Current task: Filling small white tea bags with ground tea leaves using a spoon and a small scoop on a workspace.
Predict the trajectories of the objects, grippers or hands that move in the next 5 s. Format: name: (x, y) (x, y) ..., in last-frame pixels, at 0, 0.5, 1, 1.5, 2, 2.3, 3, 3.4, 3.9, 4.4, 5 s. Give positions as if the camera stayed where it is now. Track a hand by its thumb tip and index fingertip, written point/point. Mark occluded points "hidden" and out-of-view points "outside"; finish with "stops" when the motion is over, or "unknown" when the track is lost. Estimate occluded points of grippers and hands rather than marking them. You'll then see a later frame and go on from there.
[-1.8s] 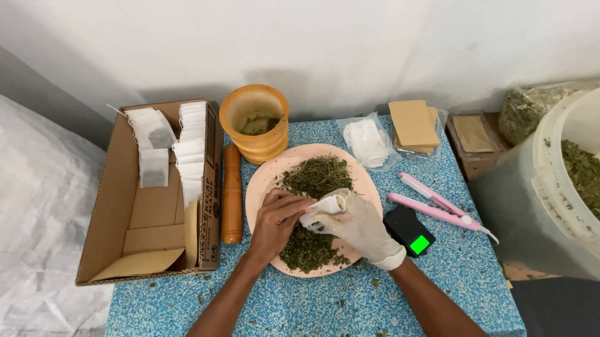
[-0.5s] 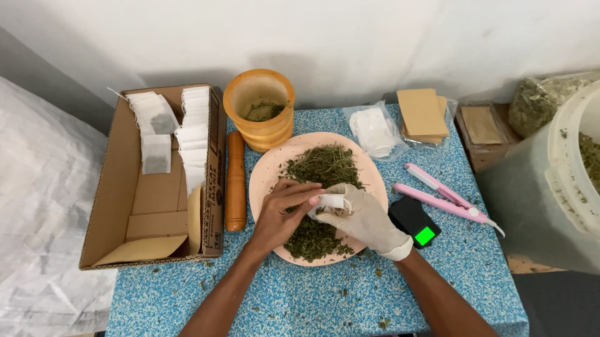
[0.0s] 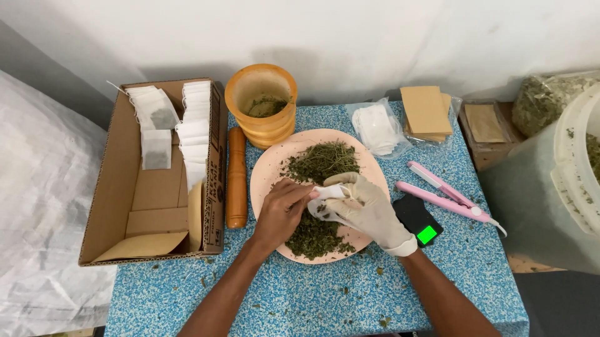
small white tea bag: (328, 193) (323, 194) (315, 203) (322, 204) (315, 200) (316, 201) (317, 201) (316, 200) (323, 190) stops
left hand: (312, 195)/(319, 188) (308, 193)/(317, 185) (323, 205)/(327, 186) (322, 201)/(325, 196) (312, 190)/(313, 187) (310, 190)/(314, 190) (308, 189)/(312, 189) (292, 177)/(295, 179) (321, 200)/(321, 173) (321, 200)/(321, 189) (315, 196)/(315, 196)
right hand: (327, 201)/(324, 189) (328, 197)/(336, 203) (321, 209)/(321, 207) (319, 208)/(320, 204) (324, 201)/(327, 195) (327, 204)/(333, 196) (314, 204)/(324, 195) (318, 205)/(324, 200) (329, 199)/(334, 192) (329, 195)/(323, 192) (326, 195)/(326, 194)

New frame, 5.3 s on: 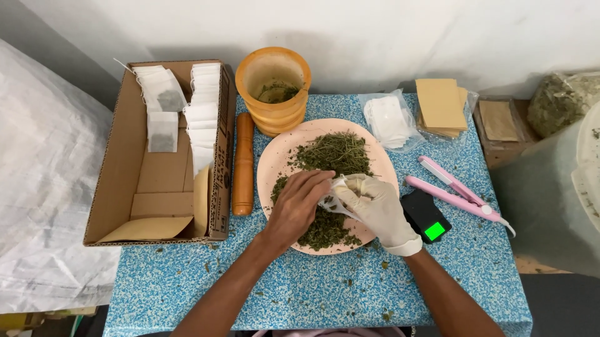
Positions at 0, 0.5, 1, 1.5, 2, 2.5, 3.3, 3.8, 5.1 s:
small white tea bag: (336, 184) (333, 188) (332, 189) (314, 177) (310, 182) stops
white plastic spoon: (345, 211) (348, 211) (347, 212) (346, 209) (359, 197) (353, 203) (355, 184) (364, 186) (369, 184)
left hand: (324, 190)/(330, 189) (349, 218)/(335, 171) (342, 206)/(337, 173) (322, 192)/(314, 164) (318, 198)/(311, 170) (323, 201)/(316, 171) (323, 200)/(316, 171) (323, 198)/(317, 172) (320, 196)/(311, 171)
right hand: (336, 187)/(337, 196) (334, 189)/(340, 200) (338, 194)/(337, 198) (355, 218)/(358, 209) (372, 205)/(369, 198) (367, 206)/(356, 197) (367, 173)/(365, 173) (385, 174)/(381, 174) (395, 171)/(391, 172)

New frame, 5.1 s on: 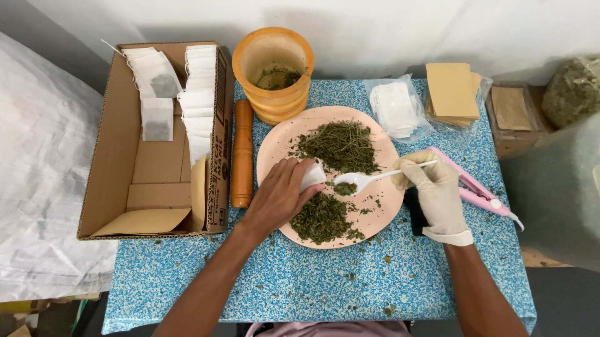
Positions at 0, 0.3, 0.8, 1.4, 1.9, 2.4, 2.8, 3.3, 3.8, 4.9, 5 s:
small white tea bag: (313, 176) (321, 184) (326, 189) (321, 184) (317, 181) (319, 182) (319, 183) (319, 185) (322, 187) (319, 182) (318, 182)
white plastic spoon: (375, 177) (382, 169) (367, 174) (344, 190) (373, 184) (360, 184) (365, 179) (380, 167) (368, 170) (360, 193) (365, 190)
left hand: (323, 188)/(315, 162) (330, 198)/(324, 170) (336, 206)/(330, 171) (330, 200)/(322, 164) (327, 195)/(319, 161) (330, 198)/(323, 165) (330, 200)/(321, 166) (332, 205)/(322, 168) (336, 208)/(325, 168) (328, 198)/(321, 164) (328, 198)/(321, 164)
right hand: (403, 163)/(398, 165) (414, 155)/(411, 156) (390, 160)/(385, 162) (359, 208)/(355, 205) (388, 152)/(380, 166) (378, 155)/(369, 170) (388, 152)/(377, 165) (418, 139)/(401, 150) (397, 152)/(382, 159) (373, 169)/(370, 178) (383, 162)/(374, 174)

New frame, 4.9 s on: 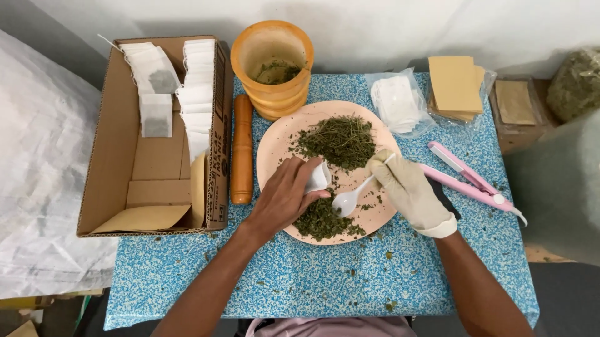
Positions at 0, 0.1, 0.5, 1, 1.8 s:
white plastic spoon: (360, 189) (366, 186) (369, 190) (383, 178) (370, 176)
right hand: (373, 164)/(371, 174) (383, 157)/(375, 169) (383, 162)/(376, 171) (398, 148)/(390, 158) (394, 147)/(382, 159)

